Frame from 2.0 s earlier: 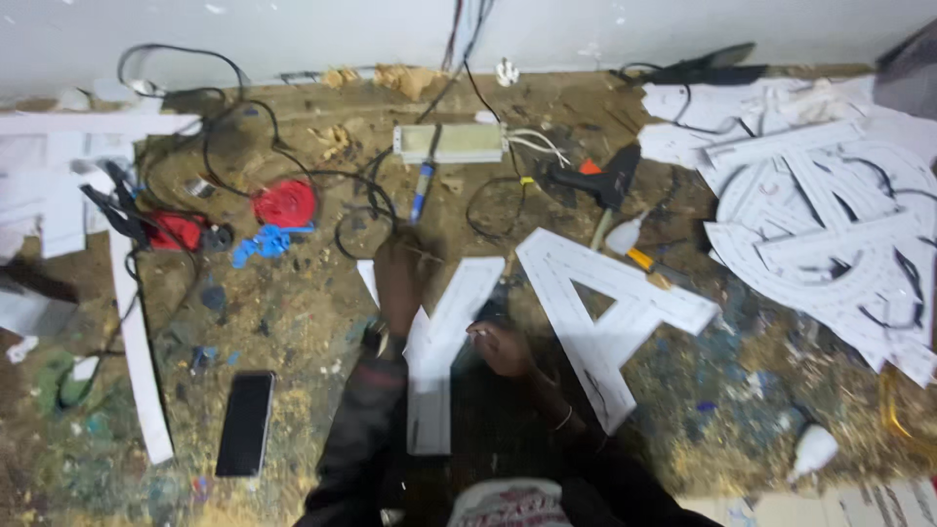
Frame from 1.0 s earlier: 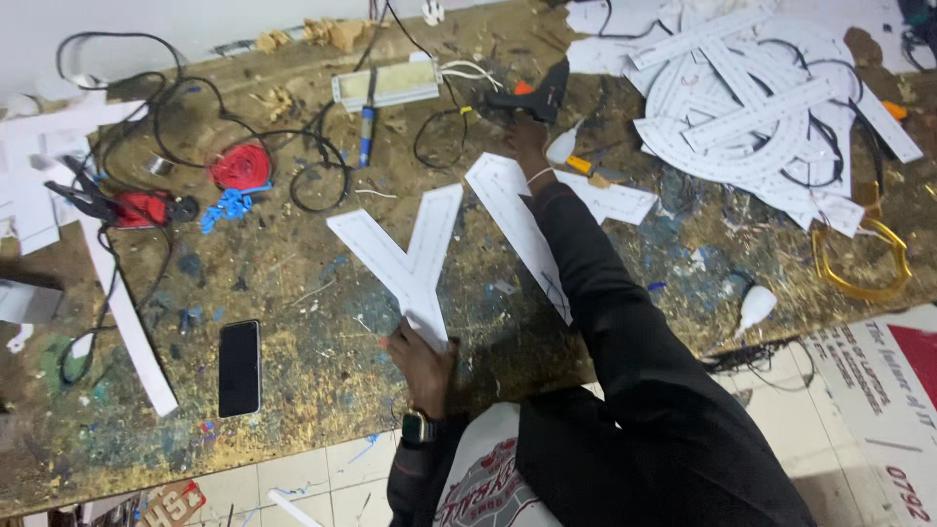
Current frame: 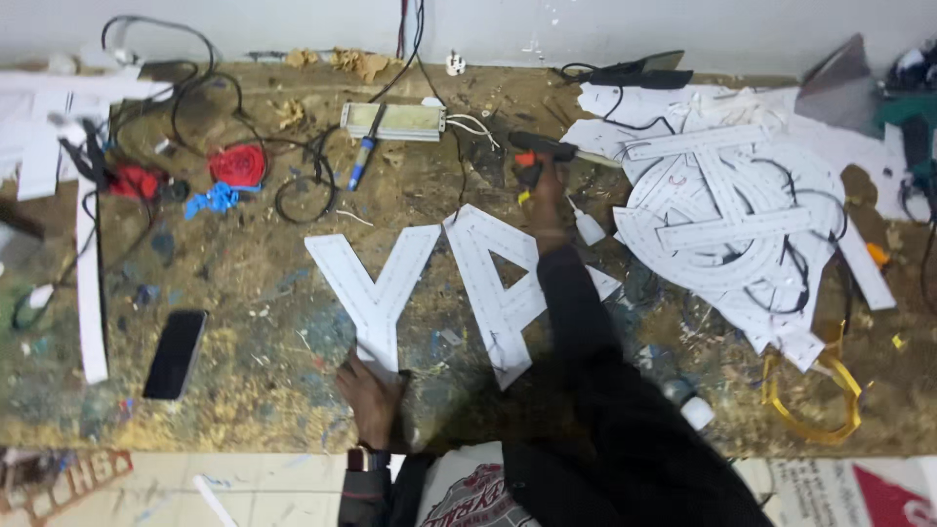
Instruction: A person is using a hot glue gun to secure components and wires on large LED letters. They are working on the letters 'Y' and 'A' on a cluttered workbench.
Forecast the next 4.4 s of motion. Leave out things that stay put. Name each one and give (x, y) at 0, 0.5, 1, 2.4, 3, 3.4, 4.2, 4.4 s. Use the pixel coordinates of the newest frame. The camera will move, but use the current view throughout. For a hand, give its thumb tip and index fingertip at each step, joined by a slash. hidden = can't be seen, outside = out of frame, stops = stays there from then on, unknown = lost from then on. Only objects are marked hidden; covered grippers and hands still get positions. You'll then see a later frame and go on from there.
black hot glue gun with orange trigger: (545, 148) (594, 207) (574, 228) (456, 292) stops
red battery pack: (133, 181) (133, 181) hidden (116, 170) (161, 201) (195, 233) (268, 269) (281, 312)
left hand: (412, 375)/(351, 346) (404, 362)/(352, 337) (385, 363)/(336, 350) (120, 157)/(74, 167) (171, 174)/(137, 179) (216, 244)/(199, 216) (286, 286)/(249, 263) (271, 337)/(258, 289)
right hand: (546, 146)/(544, 154) (570, 234)/(575, 222) (492, 248)/(494, 253) (364, 328)/(370, 321) (370, 333)/(376, 325) (346, 417)/(316, 399) (344, 377)/(352, 380) (351, 373)/(358, 383)

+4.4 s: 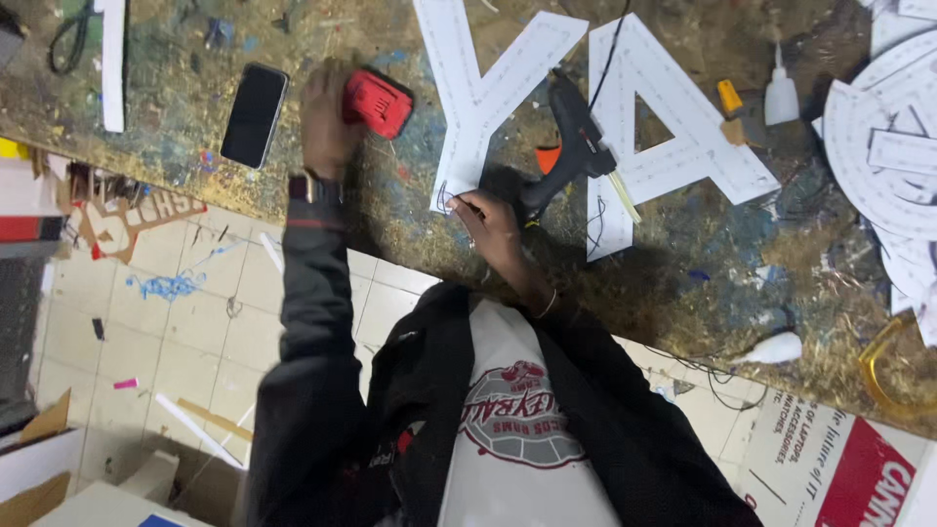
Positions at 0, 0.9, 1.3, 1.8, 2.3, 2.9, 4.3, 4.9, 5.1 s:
left hand: (362, 130)/(357, 65) (409, 178)/(423, 187) (416, 197)/(414, 195) (410, 163)/(412, 164) (412, 175)/(423, 167) (400, 150)/(403, 147) (321, 181)/(341, 178) (394, 171)/(412, 174) (398, 189)/(413, 182)
right hand: (450, 202)/(454, 215) (415, 170)/(414, 165) (423, 184)/(422, 183) (470, 191)/(465, 183) (425, 164)/(435, 158) (462, 165)/(455, 182) (413, 180)/(412, 196) (414, 168)/(396, 155) (412, 172)/(414, 166)

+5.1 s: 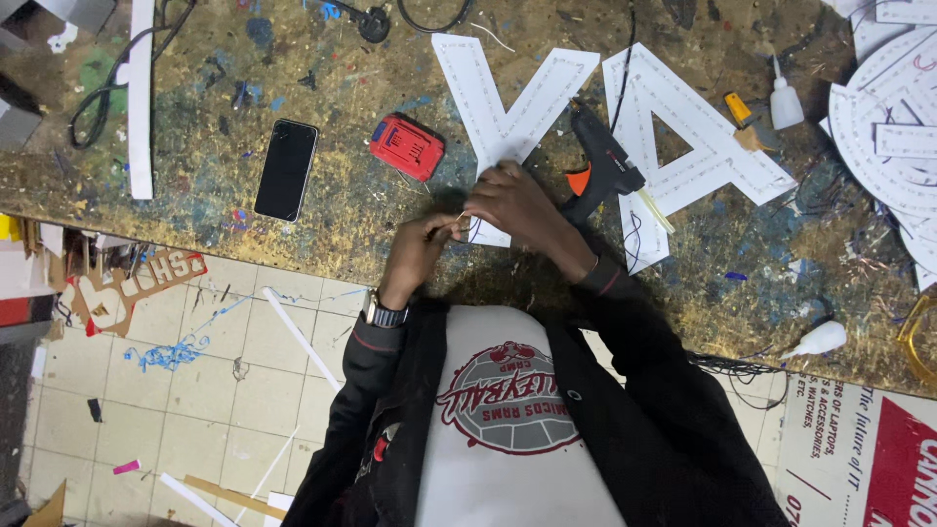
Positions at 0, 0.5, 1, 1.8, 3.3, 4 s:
red battery pack: (407, 148) (407, 148) (407, 148) (407, 148) (415, 149) (435, 184)
short white wire piece: hidden hidden hidden hidden (494, 192) (458, 207)
left hand: (450, 228)/(463, 219) (463, 215)/(468, 209) (491, 216)/(497, 222) (461, 205)/(477, 203) (436, 181)/(387, 119) (423, 234)/(432, 243)
right hand: (465, 209)/(466, 204) (494, 221)/(480, 240) (549, 194)/(545, 213) (644, 169)/(644, 165) (492, 186)/(490, 192) (459, 210)/(462, 225)

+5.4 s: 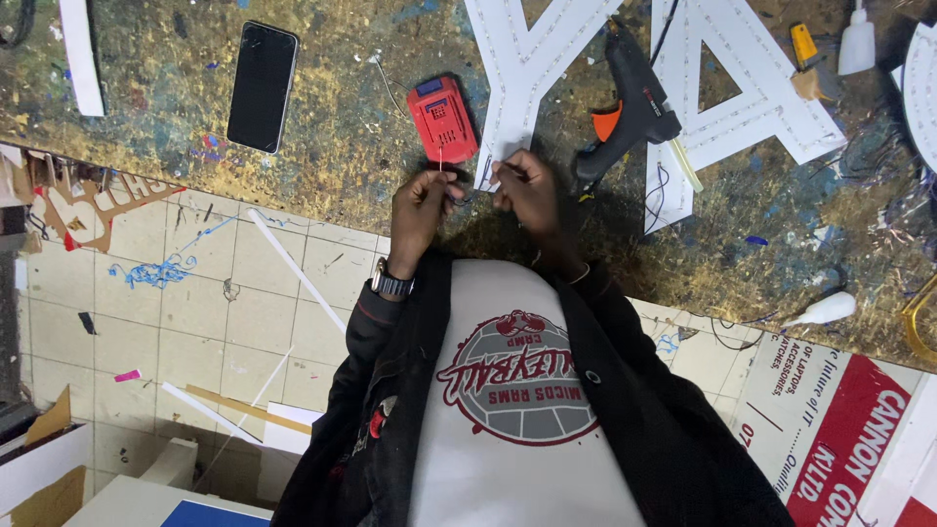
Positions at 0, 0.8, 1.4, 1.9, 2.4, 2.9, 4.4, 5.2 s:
short white wire piece: (501, 162) (466, 161) (464, 157) (463, 161) (459, 159) (463, 153) (538, 152) hidden
left hand: (440, 178)/(456, 178) (447, 164)/(459, 183) (451, 161)/(458, 180) (448, 161)/(451, 185) (450, 162)/(453, 187) (448, 162)/(454, 183) (451, 169)/(460, 191) (444, 205)/(444, 211)
right hand: (496, 164)/(496, 172) (467, 162)/(474, 171) (467, 162)/(473, 175) (462, 164)/(473, 166) (462, 162)/(473, 167) (460, 157)/(469, 172) (523, 167)/(518, 170) (509, 210)/(505, 187)

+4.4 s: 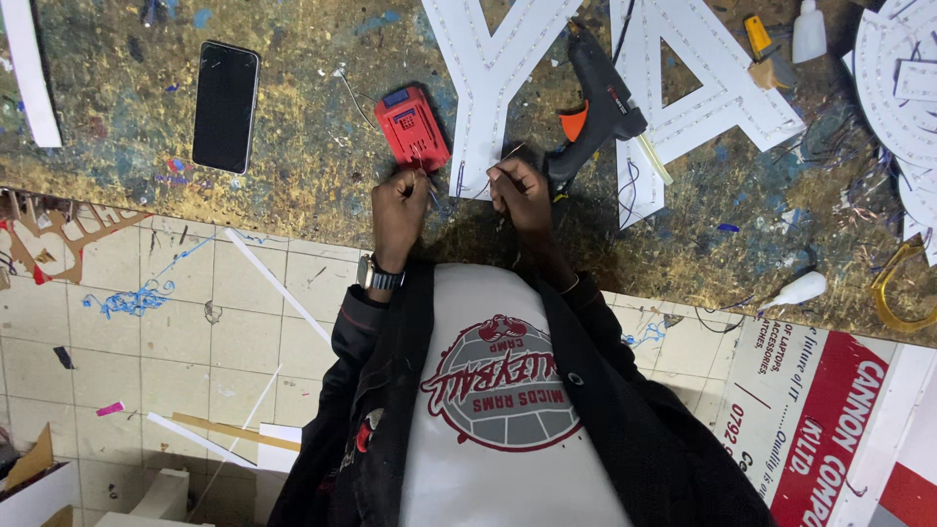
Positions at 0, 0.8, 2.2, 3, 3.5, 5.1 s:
blue-handled soldering iron: hidden hidden outside (571, 115) (569, 114) hidden
left hand: (422, 177)/(433, 198) (417, 214)/(417, 220) (461, 183)/(464, 181) (430, 162)/(382, 139) (371, 179)/(376, 186) (413, 227)/(403, 190)
right hand: (494, 170)/(489, 174) (483, 215)/(477, 192) outside (566, 97)/(564, 114) (583, 83)/(560, 106) unknown

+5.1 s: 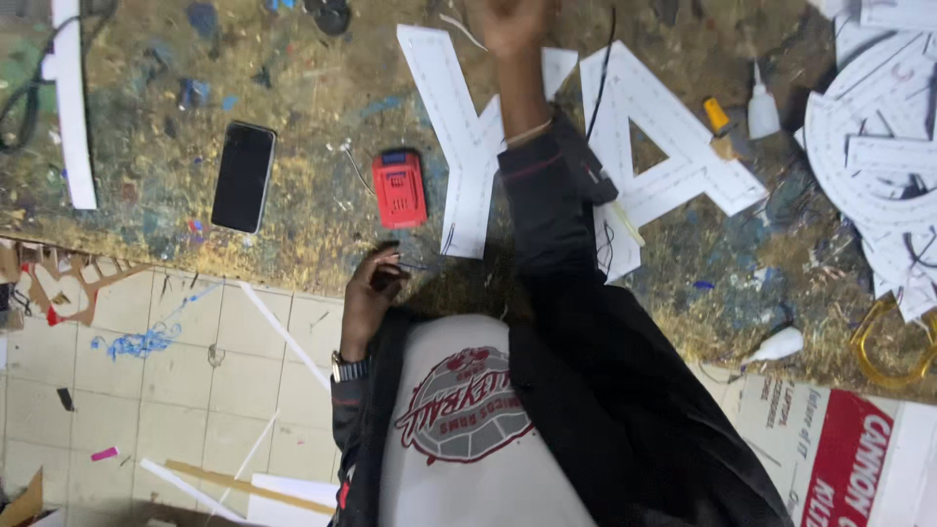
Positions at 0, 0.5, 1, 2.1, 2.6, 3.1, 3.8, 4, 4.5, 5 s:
left hand: (405, 281)/(397, 247) (394, 253)/(398, 243) (383, 241)/(382, 239) (405, 234)/(421, 235) (405, 231)/(418, 229) (408, 238)/(420, 228) stops

